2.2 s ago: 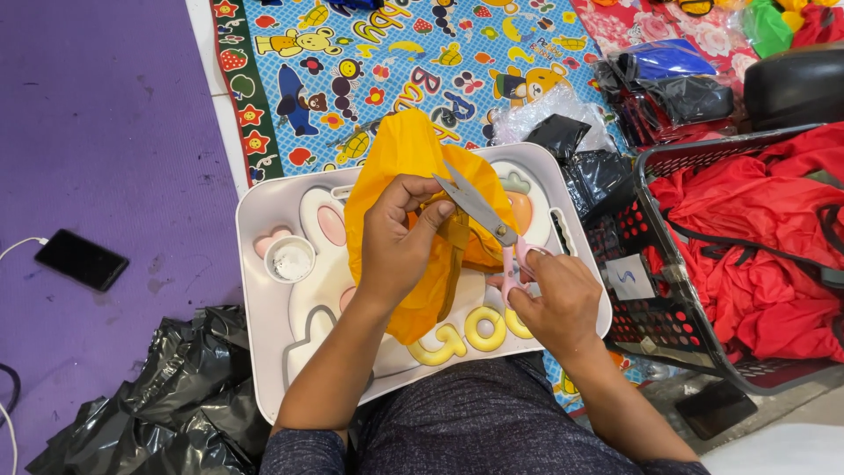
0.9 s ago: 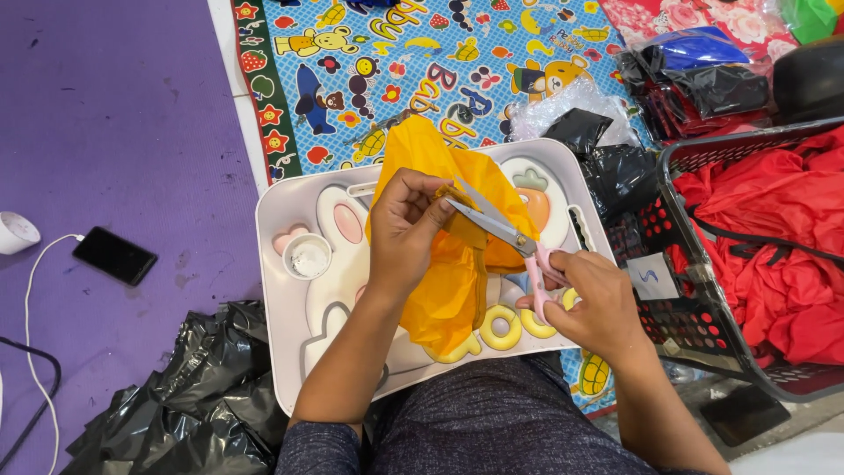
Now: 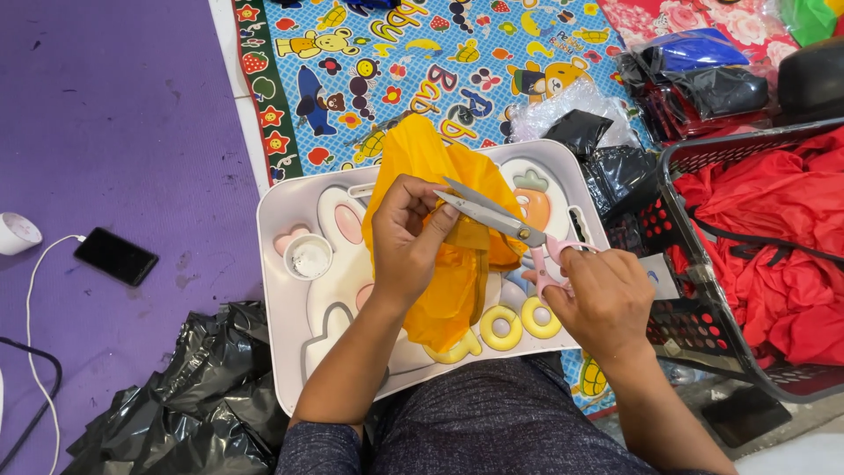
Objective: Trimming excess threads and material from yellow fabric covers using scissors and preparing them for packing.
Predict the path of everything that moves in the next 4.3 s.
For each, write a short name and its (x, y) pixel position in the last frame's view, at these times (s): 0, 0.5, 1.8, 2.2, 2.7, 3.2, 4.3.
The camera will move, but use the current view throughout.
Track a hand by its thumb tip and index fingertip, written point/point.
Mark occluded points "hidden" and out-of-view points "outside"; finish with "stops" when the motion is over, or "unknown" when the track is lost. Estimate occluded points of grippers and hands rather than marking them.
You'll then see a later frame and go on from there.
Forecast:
yellow fabric cover: (452, 244) (453, 244) (454, 239) (458, 239) (454, 242) (457, 238) (493, 262)
pink-handled scissors: (530, 236) (529, 237) (536, 231) (565, 220) (527, 249) (529, 256) (546, 147)
left hand: (458, 202)/(453, 194) (453, 202)/(449, 191) (453, 201)/(451, 191) (459, 199)/(457, 188) (458, 200)/(455, 187) (463, 204)/(458, 190) (467, 232)/(483, 220)
right hand: (548, 268)/(561, 255) (544, 274)/(560, 254) (557, 264)/(572, 249) (551, 276)/(572, 252) (545, 299)/(544, 270) (544, 316)/(542, 284) (493, 227)/(515, 203)

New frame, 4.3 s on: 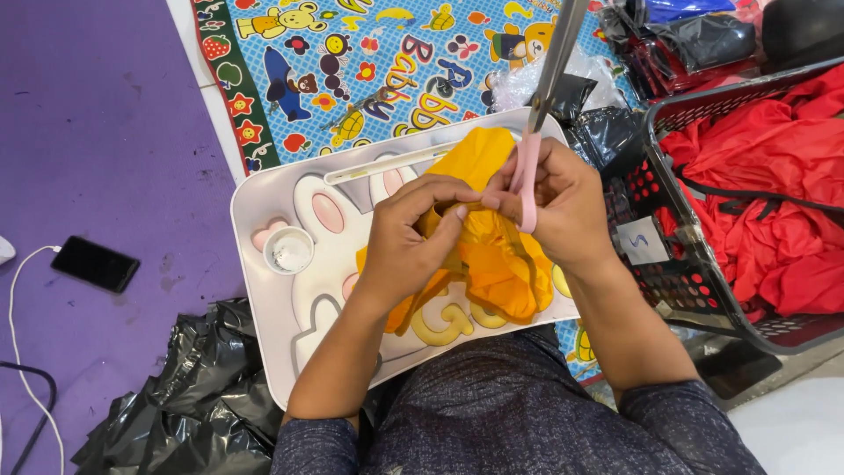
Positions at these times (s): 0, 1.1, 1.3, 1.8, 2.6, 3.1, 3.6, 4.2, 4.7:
yellow fabric cover: (485, 240) (471, 236) (476, 237) (473, 237) (465, 241) (463, 242) (432, 227) (347, 177) (347, 174)
pink-handled scissors: (538, 112) (556, 116) (567, 120) (540, 134) (533, 228) (543, 223) (552, 224) (513, 232) (510, 234)
left hand: (457, 210)/(472, 197) (431, 179)/(452, 177) (469, 208)/(474, 181) (453, 210)/(457, 197) (439, 222)/(448, 207) (440, 219)/(451, 205) (431, 187)/(433, 176) (423, 179)/(423, 189) (421, 179)/(424, 185)
right hand: (485, 203)/(507, 175) (504, 209)/(519, 187) (499, 204)/(517, 183) (486, 214)/(509, 194) (555, 277)/(563, 250) (566, 261)/(574, 242) (551, 277)/(572, 256) (521, 274)/(538, 263) (531, 271)/(530, 266)

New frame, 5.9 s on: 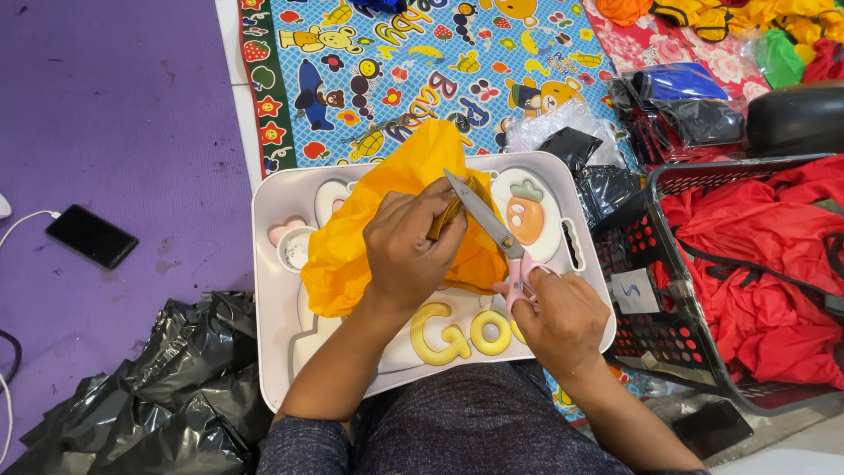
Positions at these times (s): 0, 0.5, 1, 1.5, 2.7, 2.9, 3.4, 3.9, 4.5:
yellow fabric cover: (396, 182) (464, 233) (463, 213) (463, 213) (411, 159) (412, 159) (419, 158) stops
pink-handled scissors: (512, 248) (521, 243) (542, 237) (544, 240) (522, 252) (524, 252) stops
left hand: (456, 197)/(454, 207) (461, 205)/(461, 195) (445, 198)/(465, 185) (458, 200)/(469, 191) (460, 212)/(461, 216) stops
right hand: (505, 280)/(530, 280) (507, 294)/(532, 273) (516, 290)/(544, 270) (520, 286)/(555, 268) (537, 301)/(540, 280) (532, 296)/(548, 281) (533, 302)/(548, 279) stops

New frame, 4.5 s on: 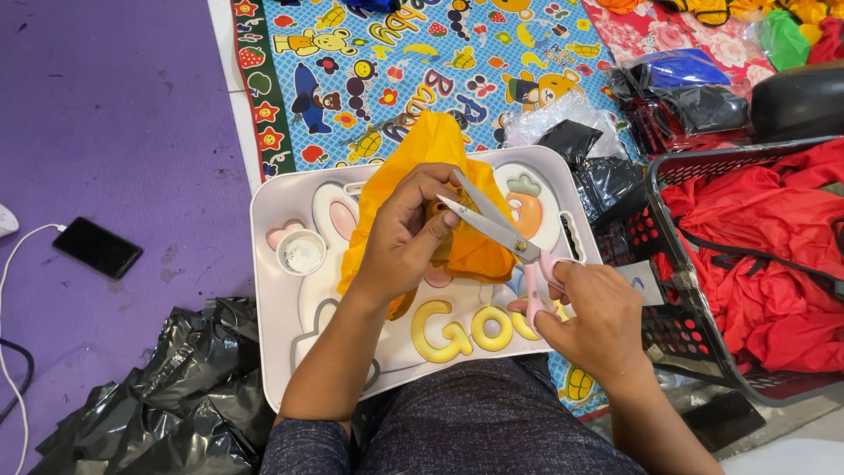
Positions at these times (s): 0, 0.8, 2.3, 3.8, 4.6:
yellow fabric cover: (415, 158) (457, 208) (484, 208) (473, 245) (483, 258)
pink-handled scissors: (527, 251) (569, 223) (527, 166) (546, 239) (536, 129)
left hand: (454, 212)/(457, 210) (455, 216)/(456, 208) (481, 218)/(472, 175) (455, 206)/(447, 173) (484, 222)/(486, 178)
right hand: (537, 296)/(551, 277) (539, 274)/(555, 256) (482, 234)/(502, 219) (539, 286)/(560, 272) (495, 194)/(508, 181)

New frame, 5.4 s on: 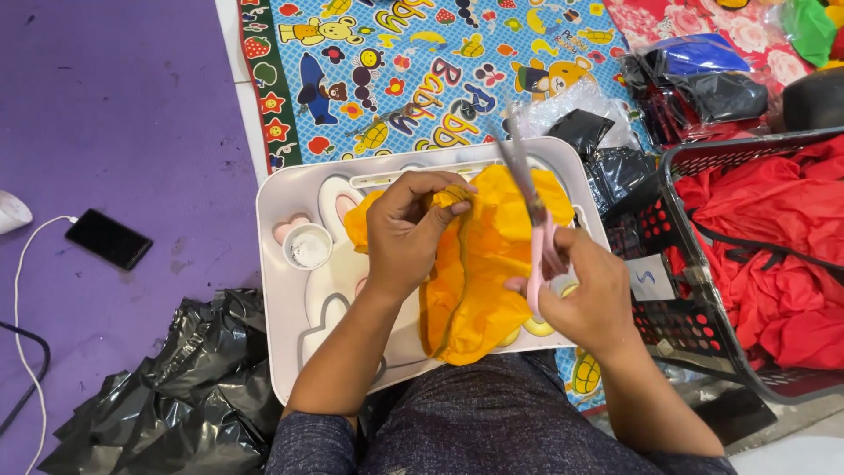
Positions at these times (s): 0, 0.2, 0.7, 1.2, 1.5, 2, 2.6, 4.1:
pink-handled scissors: (538, 214) (523, 242) (524, 244) (532, 251) (533, 249) (556, 241) (540, 245) (591, 175)
left hand: (467, 198)/(457, 195) (465, 202)/(458, 199) (465, 207)/(462, 197) (464, 206)/(463, 198) (459, 206)/(460, 198) (461, 204)/(461, 195) (460, 204)/(460, 195) (480, 229)/(475, 214)
right hand: (506, 280)/(541, 248) (509, 292)/(541, 268) (523, 293)/(545, 271) (525, 306)/(548, 278) (532, 299)/(555, 277) (549, 291)/(570, 268) (551, 290)/(565, 277) (516, 256)/(544, 230)

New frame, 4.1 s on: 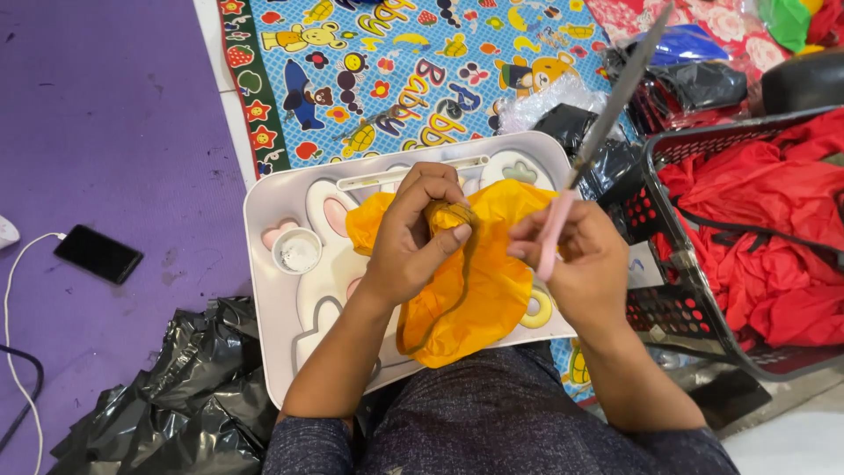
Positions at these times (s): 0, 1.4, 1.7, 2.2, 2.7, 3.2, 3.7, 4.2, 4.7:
yellow fabric cover: (475, 264) (490, 267) (492, 257) (492, 247) (473, 248) (472, 237) (474, 257) (468, 237) (470, 237)
pink-handled scissors: (578, 166) (591, 169) (580, 160) (564, 130) (546, 131) (579, 159) (476, 172) (570, 141) (584, 181)
left hand: (469, 223)/(463, 209) (489, 226)/(473, 226) (482, 219)/(472, 230) (478, 221)/(474, 230) (473, 217)/(463, 230) (469, 213)/(462, 223) (480, 213)/(479, 227) (468, 208)/(468, 220) (465, 210)/(459, 219)
right hand: (507, 250)/(534, 222) (500, 212)/(528, 202) (502, 222)/(527, 205) (506, 210)/(525, 197) (499, 211)/(514, 200) (509, 228)/(536, 209) (501, 217)/(508, 210) (501, 211)/(520, 192) (500, 225)/(535, 203)

